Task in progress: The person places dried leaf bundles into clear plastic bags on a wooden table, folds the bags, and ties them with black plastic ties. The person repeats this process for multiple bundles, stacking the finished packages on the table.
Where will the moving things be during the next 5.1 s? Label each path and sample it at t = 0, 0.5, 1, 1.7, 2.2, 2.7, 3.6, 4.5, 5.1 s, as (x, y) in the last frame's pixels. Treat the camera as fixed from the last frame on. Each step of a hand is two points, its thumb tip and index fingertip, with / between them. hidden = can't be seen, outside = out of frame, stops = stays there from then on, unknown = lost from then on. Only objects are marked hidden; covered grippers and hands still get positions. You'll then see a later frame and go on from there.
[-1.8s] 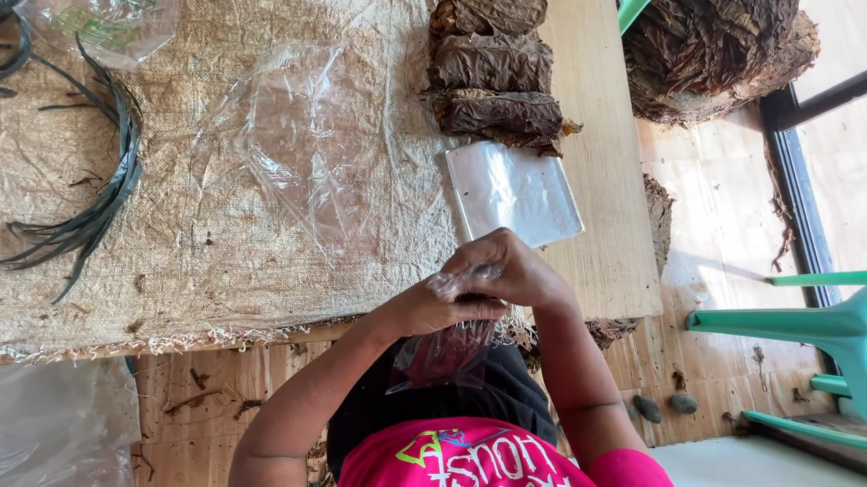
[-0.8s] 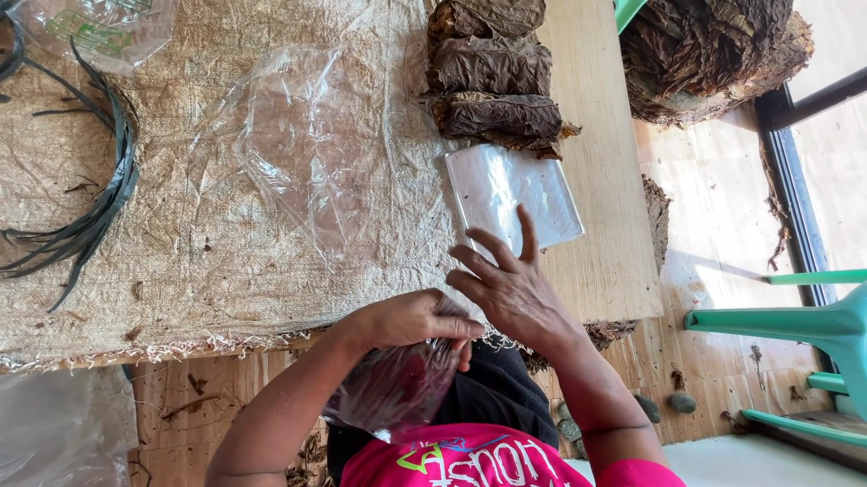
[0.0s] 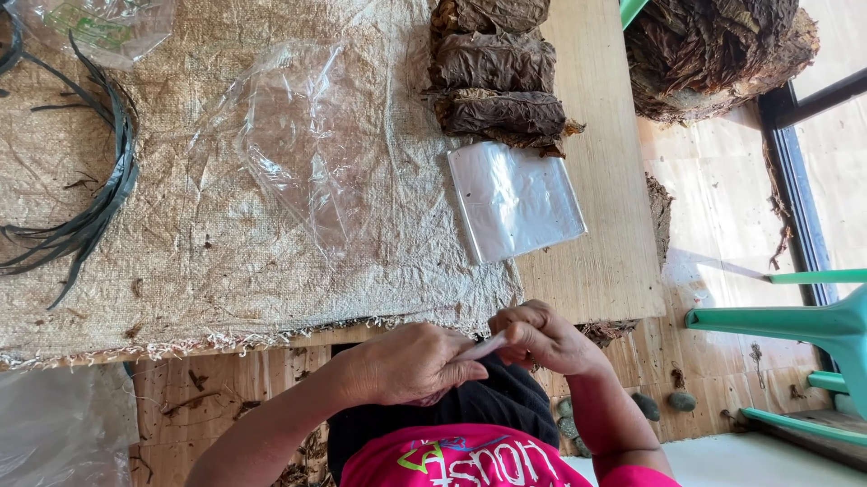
leaf bundle in clear plastic bag: (440, 379) (457, 359) (553, 148) (428, 361) (433, 343) (427, 329) (423, 333) (425, 340) (432, 350)
left hand: (484, 373)/(453, 376) (462, 347)/(470, 325) (470, 228)/(464, 229) (482, 302)/(471, 305) (460, 278)/(453, 274) (449, 251)/(447, 253) (445, 253)/(449, 248) (454, 260)/(446, 251) (453, 269)/(450, 263)
right hand: (509, 332)/(520, 354) (514, 332)/(505, 324) (475, 241)/(471, 249) (489, 322)/(480, 319) (472, 263)/(456, 271) (458, 250)/(456, 243) (452, 264)/(460, 252) (456, 258)/(451, 256) (458, 265)/(458, 264)

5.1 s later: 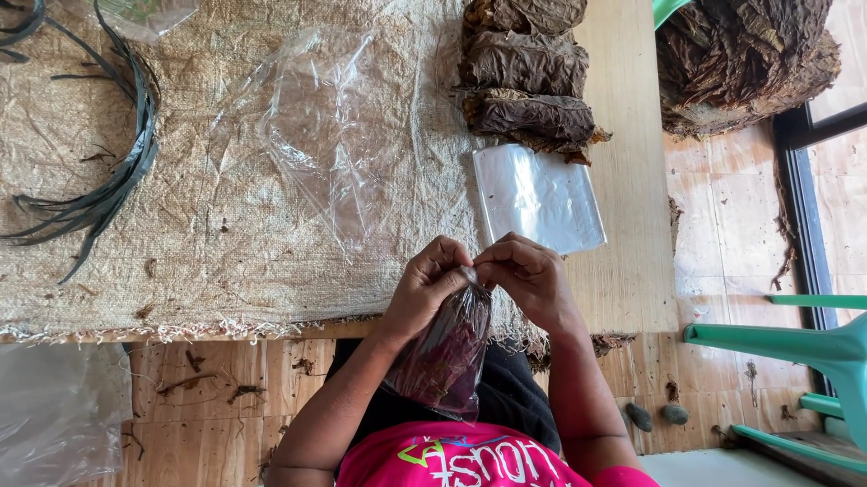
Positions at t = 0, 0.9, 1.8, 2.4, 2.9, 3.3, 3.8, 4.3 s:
leaf bundle in clear plastic bag: (446, 350) (445, 348) (465, 352) (460, 355) (480, 331) (504, 323) (492, 328) (491, 328)
left hand: (471, 270)/(468, 263) (472, 258)/(470, 251) (452, 255)/(448, 249) (464, 256)/(459, 254) (503, 323)/(504, 264) (507, 360)/(513, 272) (490, 365)/(500, 281) (491, 365)/(500, 278)
right hand: (477, 266)/(478, 266) (483, 240)/(475, 238) (451, 268)/(457, 256) (464, 267)/(471, 263) (531, 267)/(528, 272) (562, 267)/(563, 258) (565, 267)/(576, 270) (571, 251)/(611, 264)

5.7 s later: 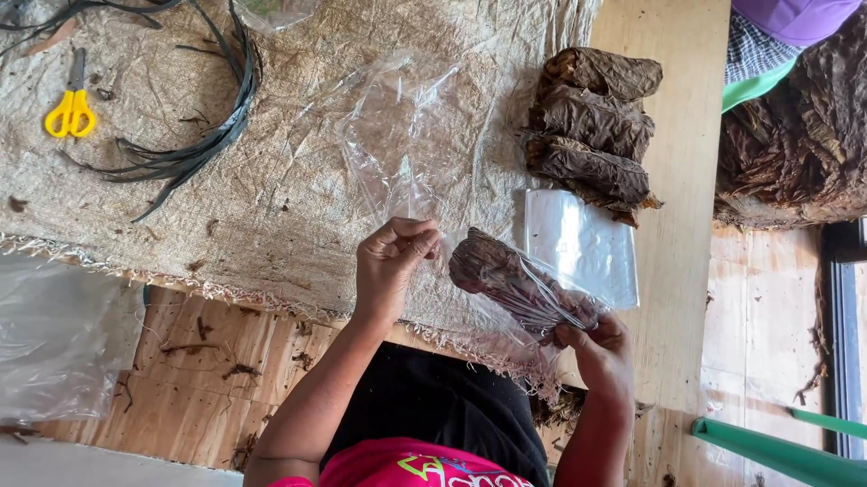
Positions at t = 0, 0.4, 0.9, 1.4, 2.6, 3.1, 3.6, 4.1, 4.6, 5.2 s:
leaf bundle in clear plastic bag: (522, 288) (530, 287) (547, 345) hidden hidden hidden hidden hidden hidden hidden
rolled dried leaf bundle: (591, 172) (591, 172) (591, 172) (591, 172) (604, 181) (631, 242) (598, 255) (612, 264) (527, 265) (520, 270)
left hand: (432, 239)/(433, 233) (438, 249)/(436, 233) (502, 325)/(502, 299) (268, 36)/outside (550, 186)/(570, 161) (554, 249)/(558, 225) (530, 276)/(523, 262) (550, 286)/(558, 230) (461, 254)/(441, 208) (469, 253)/(466, 235)
right hand: (562, 328)/(564, 310) (573, 326)/(578, 296) (643, 324)/(616, 302) (603, 291)/(590, 284) (597, 292)/(596, 273) (699, 309)/(664, 250) (605, 275)/(600, 249) (569, 296)/(593, 296) (510, 300)/(531, 239) (527, 276)/(506, 260)

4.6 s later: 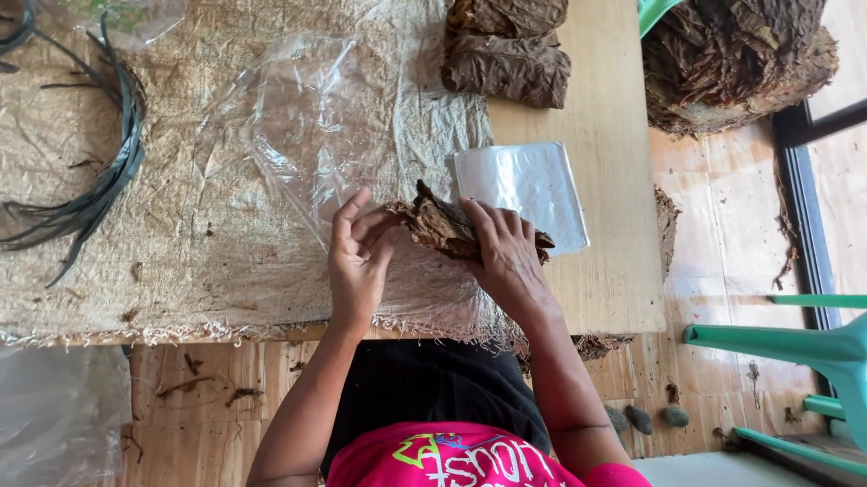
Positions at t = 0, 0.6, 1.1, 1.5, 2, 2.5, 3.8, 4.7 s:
rolled dried leaf bundle: (463, 230) (458, 237) (469, 234) (469, 246) (470, 248) (447, 263) (537, 214) (491, 198)
clear plastic bag: (316, 149) (316, 149) (316, 149) (316, 149) (316, 149) (316, 149) (334, 161) (340, 156)
left hand: (397, 235)/(365, 192) (409, 231)/(399, 214) (439, 266)/(436, 233) (424, 252)/(413, 219) (435, 265)/(442, 231) (449, 280)/(447, 269) (430, 224)/(432, 224) (459, 241)/(444, 238)
right hand: (463, 267)/(465, 202) (470, 240)/(446, 229) (462, 233)/(449, 218) (462, 270)/(449, 266) (496, 267)/(500, 201) (467, 304)/(444, 262) (518, 231)/(514, 203) (467, 244)/(466, 231)

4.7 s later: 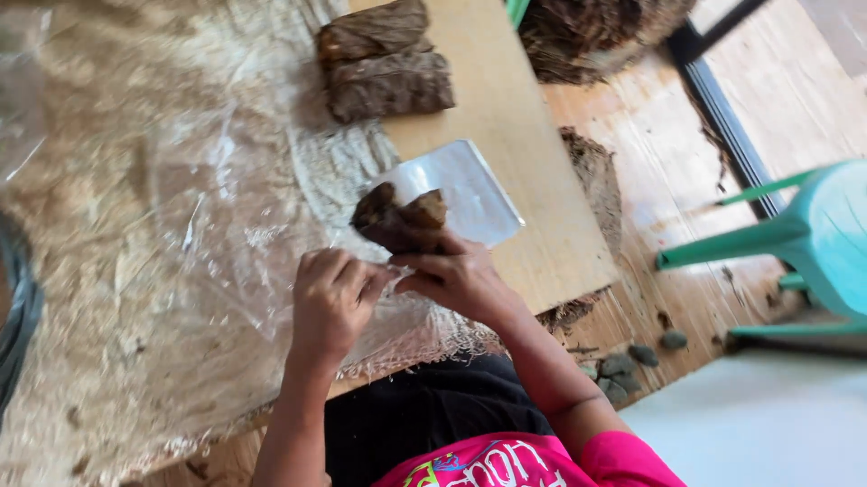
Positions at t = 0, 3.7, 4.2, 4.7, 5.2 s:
rolled dried leaf bundle: (402, 223) (455, 358) (443, 313) (417, 286) (405, 285)
clear plastic bag: (244, 230) (301, 202) (352, 223) (380, 228) (372, 241)
left hand: (392, 271)/(376, 273) (347, 261)/(346, 227) (374, 289)/(388, 252) (408, 319)/(432, 278) (394, 313)/(439, 275)
right hand: (399, 272)/(392, 261) (455, 384)/(403, 320) (431, 289)/(408, 240) (423, 273)/(406, 248) (423, 284)/(406, 252)

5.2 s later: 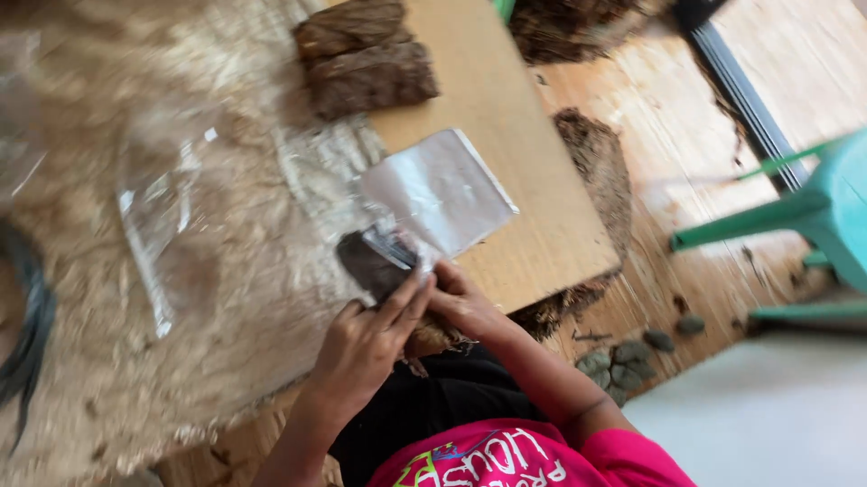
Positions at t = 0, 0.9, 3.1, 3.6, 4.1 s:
rolled dried leaf bundle: (401, 287) (397, 284) (405, 239) (408, 234) (356, 302)
clear plastic bag: (366, 243) (334, 252) (398, 236) (409, 257) (375, 312)
left hand: (389, 315)/(432, 277) (399, 316)/(419, 278) (428, 327)/(431, 332) (430, 371)/(414, 341) (365, 297)/(311, 272)
right hand: (418, 285)/(402, 254) (453, 315)/(421, 259) (461, 251)/(436, 240) (434, 283)/(435, 238) (387, 314)/(387, 283)

